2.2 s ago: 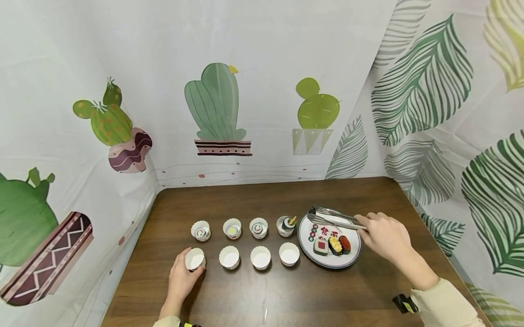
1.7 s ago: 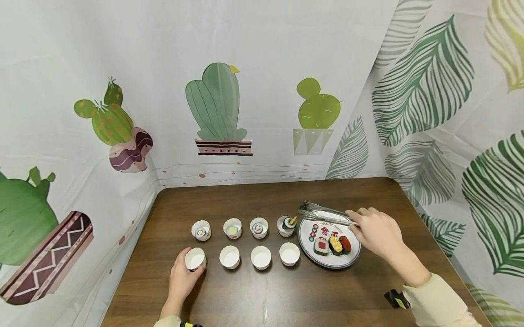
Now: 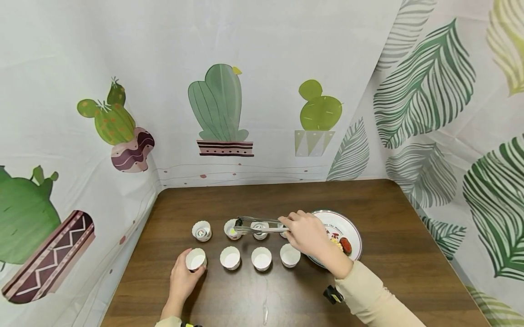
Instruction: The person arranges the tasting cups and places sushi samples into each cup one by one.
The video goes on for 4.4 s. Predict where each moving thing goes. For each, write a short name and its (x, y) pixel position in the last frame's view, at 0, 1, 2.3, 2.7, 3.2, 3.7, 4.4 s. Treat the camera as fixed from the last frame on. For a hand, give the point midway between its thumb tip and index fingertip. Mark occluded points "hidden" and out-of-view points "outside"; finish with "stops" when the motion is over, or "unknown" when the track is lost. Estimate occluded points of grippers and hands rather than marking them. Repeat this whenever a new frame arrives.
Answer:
metal tongs: (264, 225) (230, 241) (217, 252) (217, 251) (221, 252) (225, 250) (241, 248)
small dark seaweed-wrapped sushi: (238, 223) (207, 241) (193, 256) (194, 257) (197, 261) stops
right hand: (284, 226) (250, 240) (236, 250) (237, 250) (239, 248) (245, 249) (262, 247)

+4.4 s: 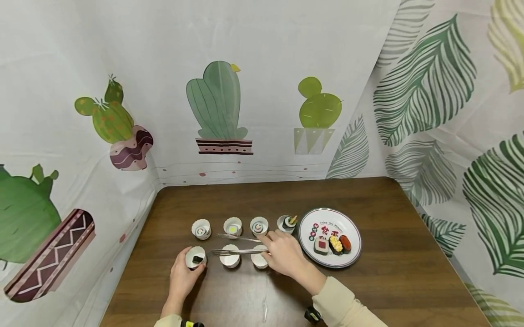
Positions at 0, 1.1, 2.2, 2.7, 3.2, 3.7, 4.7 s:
metal tongs: (241, 246) (286, 237) (329, 238) (335, 239) stops
right hand: (262, 245) (308, 242) (352, 244) (357, 243) stops

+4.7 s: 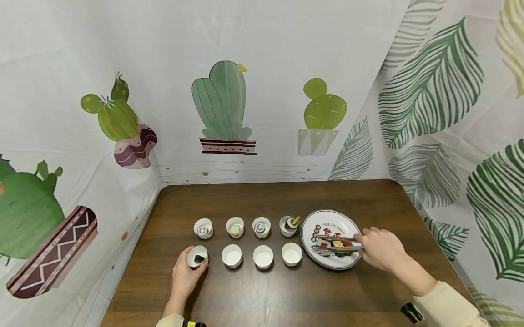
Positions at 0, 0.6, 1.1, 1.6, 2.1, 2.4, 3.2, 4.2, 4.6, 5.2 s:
metal tongs: (340, 244) (340, 244) (340, 241) (340, 240) (341, 239) (340, 239) (338, 236) (329, 233) (321, 233) (302, 232)
square sushi with red center: (323, 246) (324, 246) (324, 243) (324, 241) (323, 240) (323, 240) (320, 236) (310, 234) (302, 233) (283, 233)
left hand: (199, 257) (199, 257) (199, 256) (199, 256) (197, 251) (204, 247) (229, 249) (236, 254) stops
right hand: (363, 247) (363, 246) (365, 244) (364, 243) (364, 241) (363, 239) (360, 237) (353, 235) (344, 234) (325, 231)

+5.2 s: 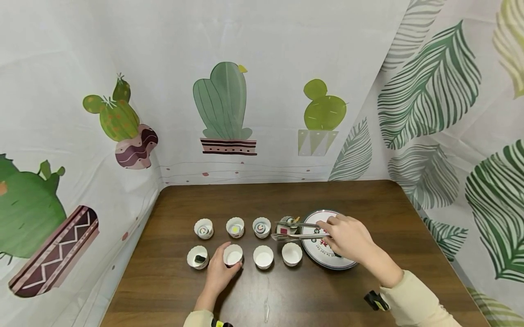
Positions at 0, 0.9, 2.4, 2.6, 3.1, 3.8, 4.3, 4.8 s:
metal tongs: (302, 232) (275, 236) (251, 247) (251, 248) (251, 249) (258, 246) (264, 244) (276, 243)
square sushi with red center: (283, 233) (256, 238) (233, 251) (233, 252) (232, 255) stops
right hand: (325, 231) (295, 234) (270, 244) (269, 245) (269, 246) (277, 243) (283, 242) (296, 242)

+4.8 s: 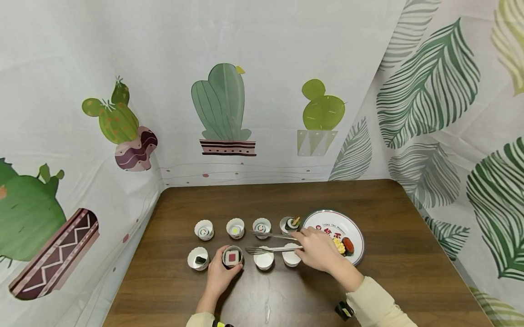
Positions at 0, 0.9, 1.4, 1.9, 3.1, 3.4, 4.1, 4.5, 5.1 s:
metal tongs: (276, 243) (307, 238) (330, 238) (349, 246) (352, 250) (350, 249) (342, 245) (351, 248) (354, 254)
right hand: (295, 243) (331, 243) (354, 246) (372, 254) (375, 257) (373, 259) (365, 254) (373, 257) (377, 261)

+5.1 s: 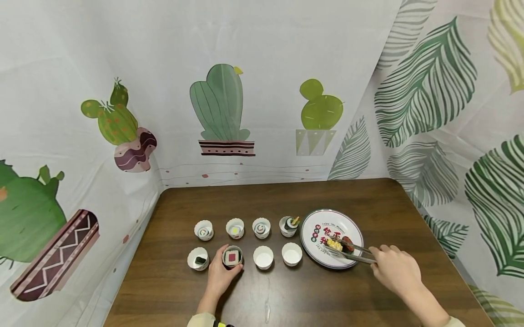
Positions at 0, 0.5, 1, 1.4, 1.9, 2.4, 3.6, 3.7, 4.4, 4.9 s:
metal tongs: (353, 253) (354, 252) (354, 253) (354, 253) (353, 250) (349, 247) (331, 242) (329, 242) (315, 241) (303, 243)
yellow-topped gunkan sushi: (334, 245) (334, 245) (334, 245) (335, 245) (333, 242) (329, 239) (311, 235) (309, 235) (295, 235) (283, 237)
left hand: (236, 256) (234, 257) (234, 253) (239, 250) (248, 249) (259, 251) (267, 257) stops
right hand: (376, 260) (379, 263) (378, 264) (378, 265) (377, 261) (373, 257) (354, 249) (352, 248) (337, 247) (326, 248)

